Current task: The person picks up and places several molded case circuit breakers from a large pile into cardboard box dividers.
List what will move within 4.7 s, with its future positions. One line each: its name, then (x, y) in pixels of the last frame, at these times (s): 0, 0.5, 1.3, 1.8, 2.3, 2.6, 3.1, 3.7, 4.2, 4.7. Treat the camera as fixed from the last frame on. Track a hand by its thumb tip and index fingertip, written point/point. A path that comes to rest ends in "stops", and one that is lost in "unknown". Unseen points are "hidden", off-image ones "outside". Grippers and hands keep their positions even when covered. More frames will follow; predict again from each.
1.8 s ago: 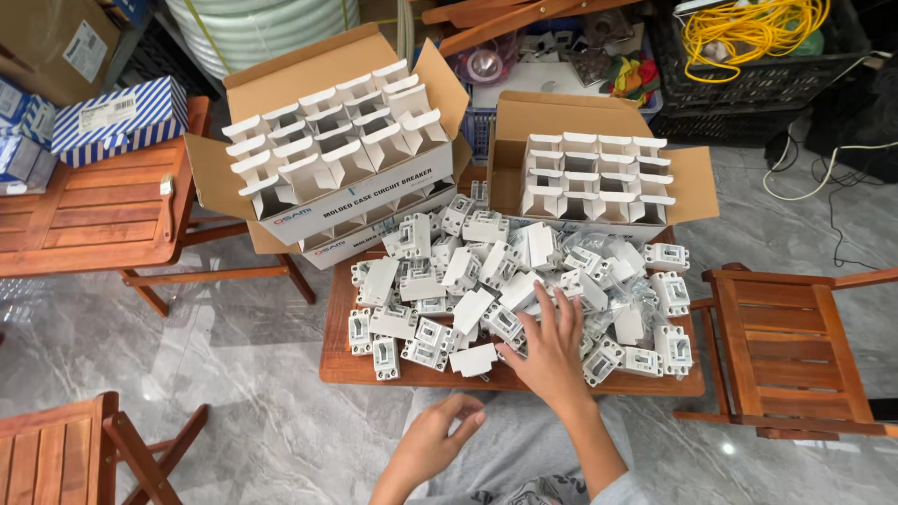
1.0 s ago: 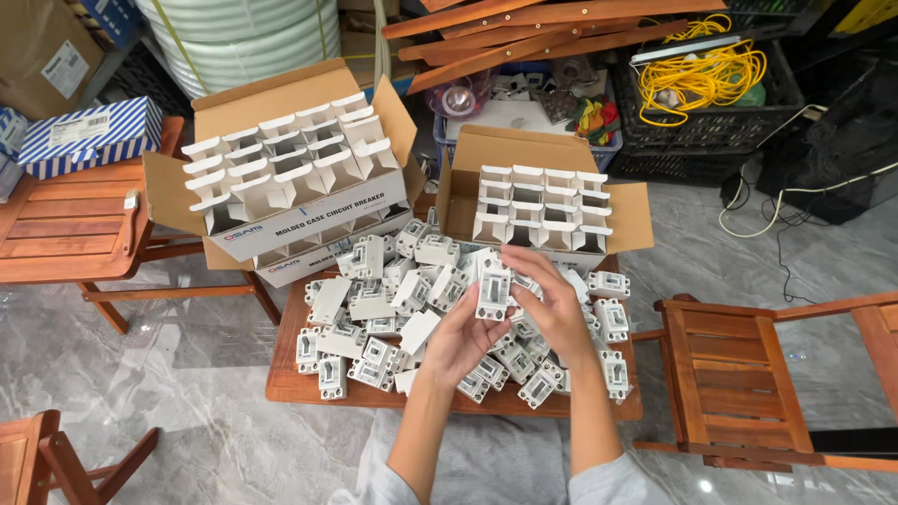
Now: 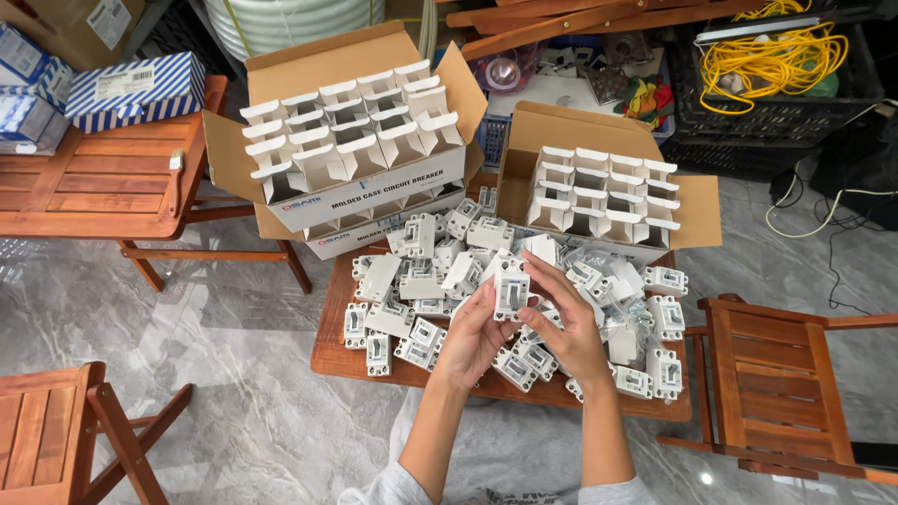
left hand: (489, 288)/(507, 268) (497, 287)/(514, 267) (505, 291)/(521, 270) (494, 284)/(509, 265) (498, 285)/(512, 266) (497, 286)/(511, 267) (504, 286)/(517, 267) (503, 287)/(515, 269) (505, 286)/(517, 269) (507, 281)/(521, 266)
right hand: (516, 313)/(524, 267) (521, 305)/(527, 262) (534, 293)/(530, 273) (537, 297)/(531, 267) (541, 300)/(538, 268) (540, 304)/(536, 271) (530, 315)/(538, 270) (524, 311)/(529, 277) (524, 309)/(530, 278) (528, 306)/(523, 293)

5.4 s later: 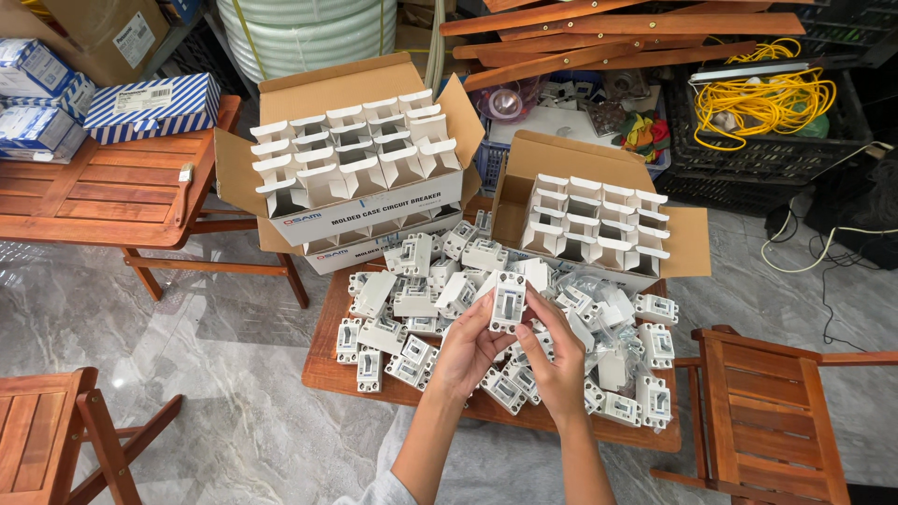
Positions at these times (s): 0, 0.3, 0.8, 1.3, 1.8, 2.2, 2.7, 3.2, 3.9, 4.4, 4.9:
left hand: (492, 301)/(507, 287) (493, 301)/(507, 286) (495, 303)/(510, 287) (497, 306)/(497, 291) (497, 310)/(498, 283) (501, 316)/(499, 285) (504, 319)/(500, 287) (502, 317)/(501, 286) (499, 317)/(501, 286) (500, 314)/(504, 288) (509, 323)/(498, 283)
right hand: (518, 328)/(526, 294) (518, 329)/(526, 296) (523, 331)/(530, 301) (528, 328)/(535, 297) (532, 324)/(536, 293) (535, 324)/(540, 292) (539, 324)/(544, 293) (537, 327)/(544, 294) (531, 331)/(538, 300) (535, 326)/(542, 298) (541, 319)/(540, 295)

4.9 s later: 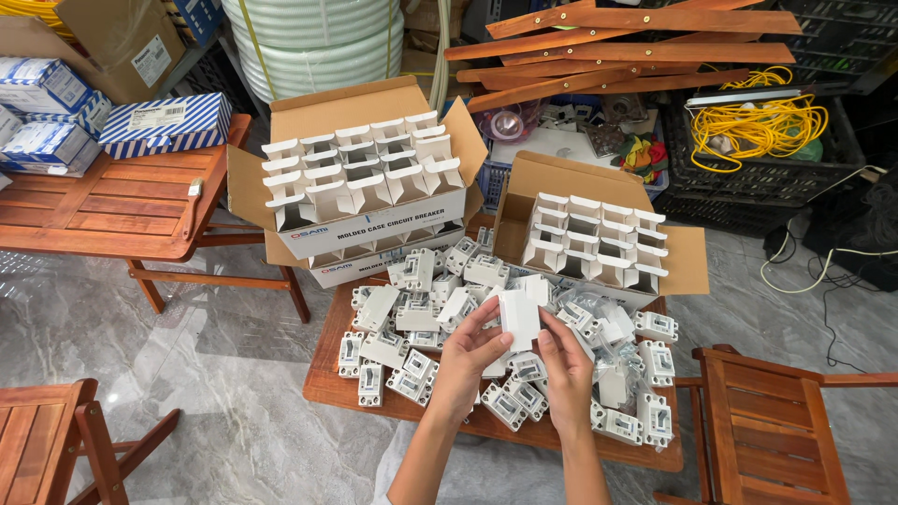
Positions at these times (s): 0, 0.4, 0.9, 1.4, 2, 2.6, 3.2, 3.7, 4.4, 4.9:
right hand: (541, 335)/(540, 311) (538, 339)/(539, 313) (532, 342)/(537, 314) (528, 343)/(536, 313) (535, 337)/(539, 311) (540, 337)/(539, 313) (540, 341)/(541, 316) (542, 339)/(541, 321) (524, 342)/(535, 311) (519, 343)/(532, 311)

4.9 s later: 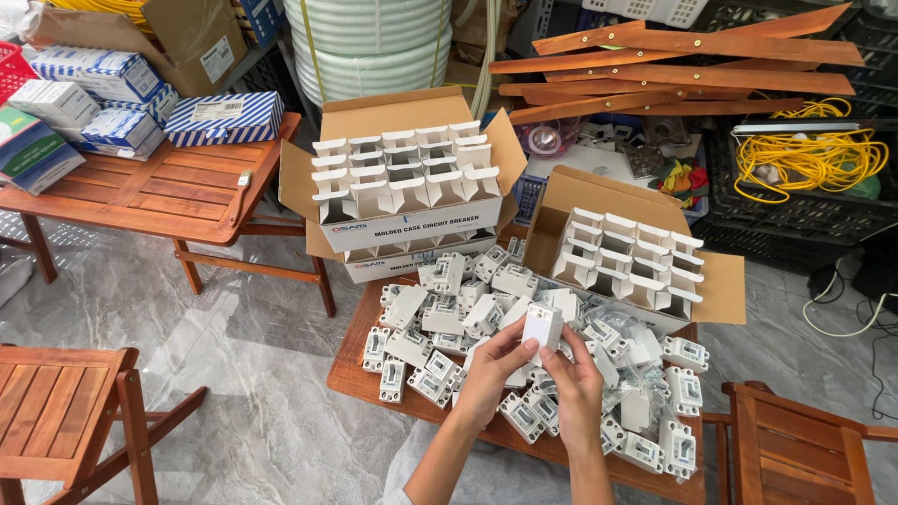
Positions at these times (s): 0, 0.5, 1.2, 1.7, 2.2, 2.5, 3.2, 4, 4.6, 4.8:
right hand: (543, 354)/(558, 323) (544, 356)/(560, 326) (546, 355)/(561, 325) (550, 355)/(564, 325) (563, 355)/(568, 326) (564, 356)/(567, 325) (561, 357)/(563, 324) (552, 363)/(564, 324) (559, 357)/(561, 336) (564, 356)/(561, 341)

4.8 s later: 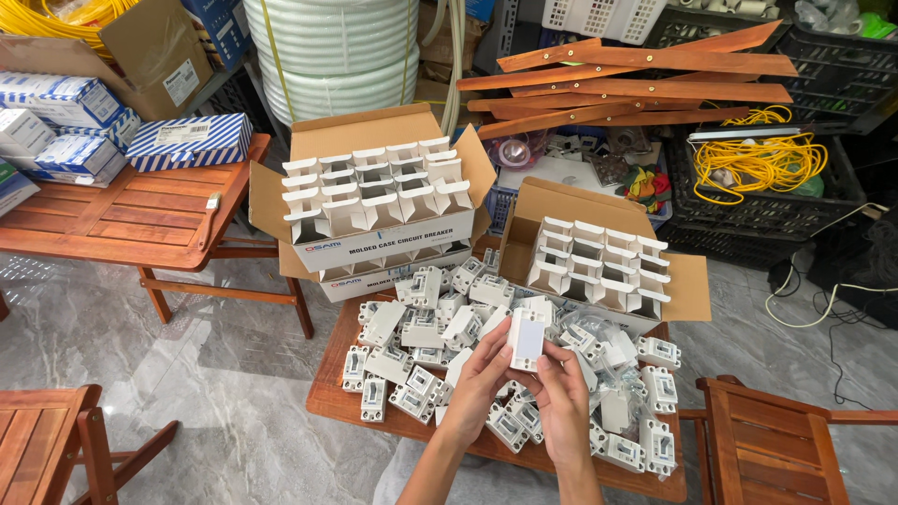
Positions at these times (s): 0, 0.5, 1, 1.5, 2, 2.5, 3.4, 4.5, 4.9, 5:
left hand: (509, 350)/(513, 319) (511, 354)/(512, 324) (512, 355)/(509, 324) (511, 357)/(508, 326) (507, 350)/(511, 326) (508, 348)/(513, 326) (519, 358)/(517, 323) (524, 362)/(522, 326) stops

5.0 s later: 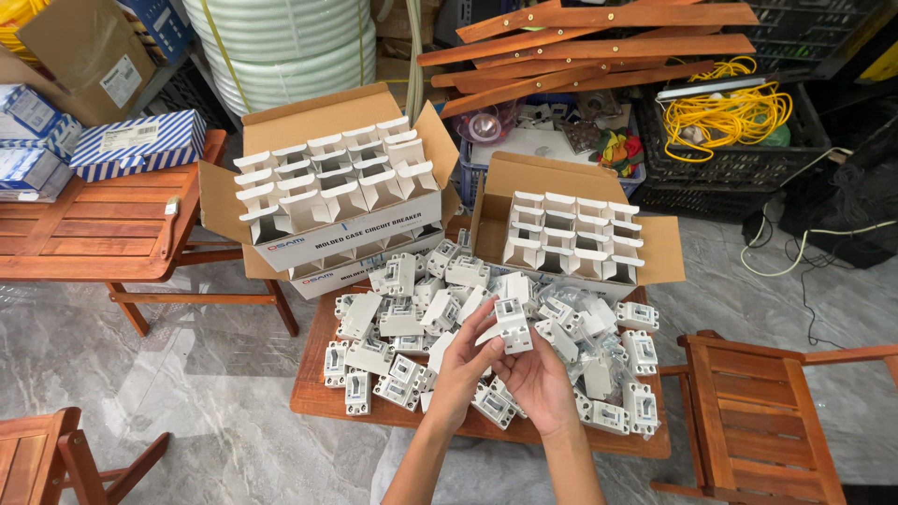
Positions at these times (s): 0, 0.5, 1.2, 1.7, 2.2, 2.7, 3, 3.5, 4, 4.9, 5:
white molded case circuit breaker: (511, 325) (516, 325) (516, 337) (513, 347) (511, 352) (519, 344) (525, 344) (518, 342) stops
left hand: (501, 341)/(495, 299) (507, 347)/(499, 301) (525, 360)/(518, 311) (524, 368)/(515, 331) (523, 371)/(514, 336) (524, 377)/(532, 351) (517, 367)/(516, 341) (521, 369)/(508, 320) (512, 358)/(517, 311) (501, 348)/(508, 315) (507, 350)/(507, 322)
right hand: (530, 330)/(513, 316) (534, 329)/(518, 315) (537, 329)/(525, 317) (530, 325)/(506, 324) (528, 329)/(503, 328) (539, 328)/(522, 317) (543, 330)/(540, 311) (511, 358)/(540, 314) (505, 351)/(522, 316) stops

